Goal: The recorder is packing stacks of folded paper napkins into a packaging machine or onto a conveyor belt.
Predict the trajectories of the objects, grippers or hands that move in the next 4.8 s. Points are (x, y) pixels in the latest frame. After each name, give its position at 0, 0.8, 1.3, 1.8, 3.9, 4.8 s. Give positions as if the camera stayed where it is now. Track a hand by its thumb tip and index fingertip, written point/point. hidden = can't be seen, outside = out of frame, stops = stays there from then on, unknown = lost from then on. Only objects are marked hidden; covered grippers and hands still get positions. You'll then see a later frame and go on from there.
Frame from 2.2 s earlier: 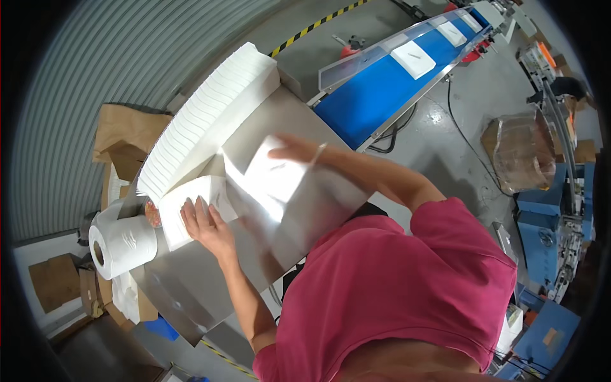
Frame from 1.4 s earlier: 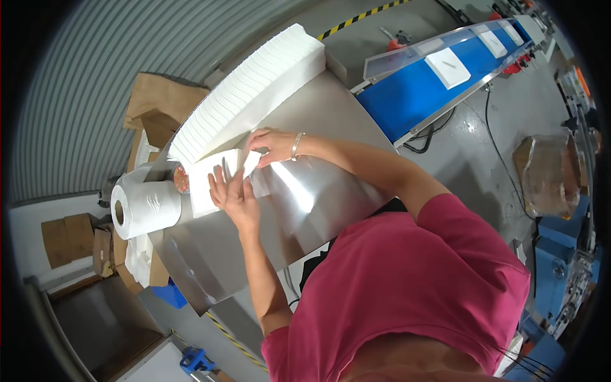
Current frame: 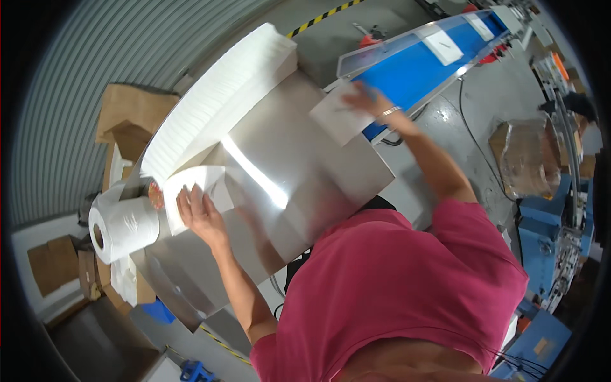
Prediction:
short stack of white napkins: (194, 196) (192, 193) (191, 194) (188, 193) (316, 154) (310, 155)
white napkin bundle: (342, 113) (452, 46) (452, 46) (452, 46) hidden hidden
white napkin bundle: hidden (260, 164) (397, 79) (397, 79) hidden hidden
white napkin bundle: hidden hidden hidden hidden (405, 74) (458, 43)
left hand: (204, 197)/(194, 186) (204, 194)/(187, 186) (203, 199)/(197, 188) (208, 194)/(177, 192) (322, 173)/(313, 156) (314, 169)/(304, 154)
right hand: (354, 95)/(347, 89) (250, 153)/(245, 144) (346, 90)/(350, 82) (228, 176)/(214, 164) (412, 64)/(413, 57) (377, 93)/(375, 90)

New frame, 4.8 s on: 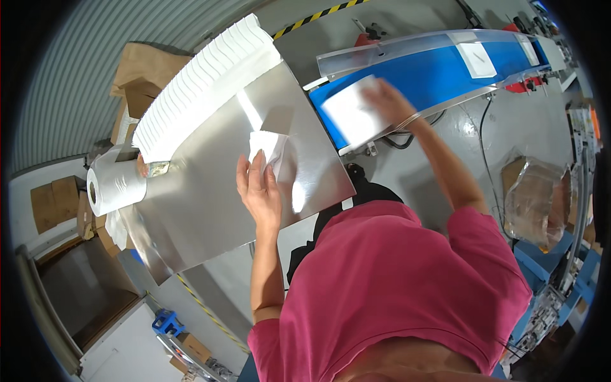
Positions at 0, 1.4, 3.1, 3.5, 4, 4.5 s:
short stack of white napkins: (267, 155) (260, 152) (286, 171) (288, 162) (403, 77) (473, 53)
white napkin bundle: (355, 110) (515, 48) hidden hidden hidden hidden
white napkin bundle: hidden (274, 156) (461, 64) (461, 64) hidden hidden
left hand: (269, 169)/(260, 153) (262, 173)/(266, 162) (294, 184)/(254, 159) (287, 173)/(279, 163) (359, 123)/(354, 112) (350, 131)/(350, 126)
right hand: (365, 96)/(366, 92) (289, 161)/(275, 142) (299, 178)/(283, 152) (301, 164)/(302, 146) (410, 67)/(410, 63) (474, 54)/(486, 48)

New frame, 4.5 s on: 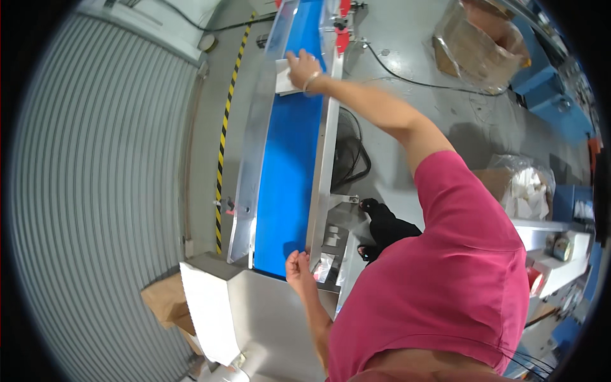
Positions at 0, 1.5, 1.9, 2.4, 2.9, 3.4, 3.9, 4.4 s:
long row of folded napkins: hidden (552, 268) (546, 257) (549, 265) (549, 266) (550, 267) (548, 265) (547, 261)
red can: hidden (532, 272) (540, 246) stops
left hand: (300, 255)/(297, 250) (520, 274)/(532, 262) (526, 255)/(523, 248) (536, 262)/(530, 249) (534, 264)/(528, 249) (535, 267)/(527, 250) (534, 268)/(529, 253) (534, 270)/(533, 247)
right hand: (292, 77)/(289, 58) (525, 280)/(530, 278) (525, 284)/(528, 282) (562, 274)/(567, 271) (560, 274)/(567, 270) (562, 275)/(566, 272) (566, 266)/(564, 265) (562, 268)/(564, 258)

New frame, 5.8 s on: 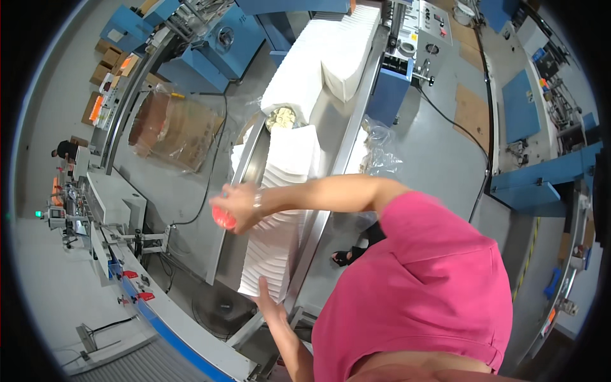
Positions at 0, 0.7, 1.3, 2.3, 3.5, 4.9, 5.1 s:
long row of folded napkins: (279, 215) (277, 213) (278, 219) (278, 241) outside outside outside
red can: (225, 215) (312, 105) (330, 87) (330, 87) hidden hidden hidden
left hand: (264, 280)/(248, 276) (257, 285)/(249, 279) (255, 285)/(256, 276) (265, 282)/(258, 273) outside outside outside
right hand: (240, 227)/(218, 201) (314, 115)/(322, 91) (282, 132)/(301, 134) (295, 186)/(299, 174) outside outside outside

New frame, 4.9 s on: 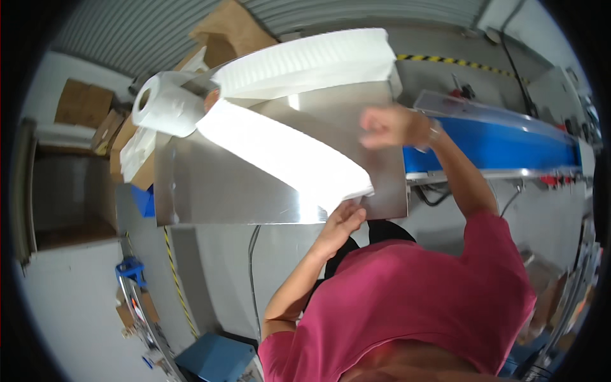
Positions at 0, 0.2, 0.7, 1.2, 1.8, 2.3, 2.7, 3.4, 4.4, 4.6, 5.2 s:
long row of folded napkins: (284, 153) (287, 154) (295, 154) (302, 157) (303, 157) (296, 153) (292, 151) (286, 150) (284, 147) (282, 147) (277, 147)
white napkin bundle: hidden hidden hidden (386, 193) (441, 143) (504, 147) (504, 147) (504, 147) hidden hidden hidden
white napkin bundle: hidden hidden hidden hidden hidden (445, 188) (456, 138) (567, 157) stops
white napkin bundle: hidden hidden hidden hidden hidden hidden hidden (451, 134) (549, 154) stops
white napkin bundle: hidden hidden hidden hidden hidden hidden hidden hidden (460, 139) (503, 145) (503, 145)
white napkin bundle: hidden hidden hidden hidden hidden hidden hidden hidden hidden (348, 176) (449, 133)
left hand: (362, 210)/(357, 202) (363, 214)/(356, 199) (369, 211)/(362, 177) (352, 196)/(361, 180) (347, 192)/(349, 173) (348, 192)/(352, 178) (339, 186)/(344, 171) (330, 183)/(333, 167) (327, 179)/(332, 165) (329, 182)/(335, 169) (319, 176)/(323, 163)
right hand: (365, 146)/(365, 132) (377, 219)/(374, 205) (364, 193)/(367, 177) (376, 188)/(379, 164) (450, 132)/(445, 135) (378, 187)/(376, 166) (458, 133)/(467, 131) (448, 134)/(458, 128) (452, 132)/(465, 121) (363, 180)/(358, 154) (426, 132)/(439, 115)

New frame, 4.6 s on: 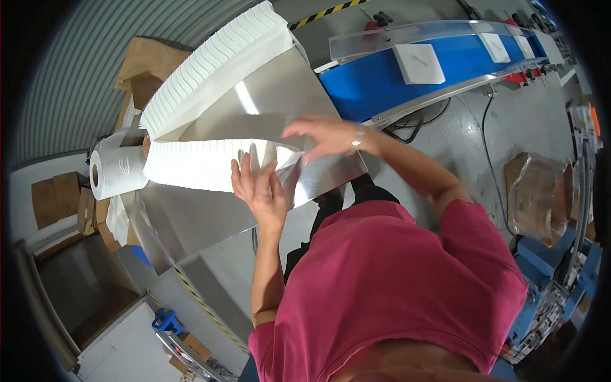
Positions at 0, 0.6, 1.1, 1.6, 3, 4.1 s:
long row of folded napkins: (212, 165) (209, 167) (209, 165) (198, 164) (199, 162) (190, 165)
white napkin bundle: (288, 160) (378, 70) (432, 56) (432, 56) (432, 56) hidden
white napkin bundle: hidden hidden (323, 106) (502, 33) stops
white napkin bundle: hidden hidden hidden hidden (364, 78) (446, 52)
left hand: (271, 175)/(270, 161) (260, 174)/(256, 160) (247, 176)/(240, 163) (256, 175)/(253, 162) (238, 170)/(233, 157) (242, 174)/(239, 163)
right hand: (305, 157)/(289, 135) (354, 79)/(359, 57) (322, 97)/(333, 95) (287, 152)/(274, 134) (370, 67)/(383, 54) (287, 144)/(272, 120)

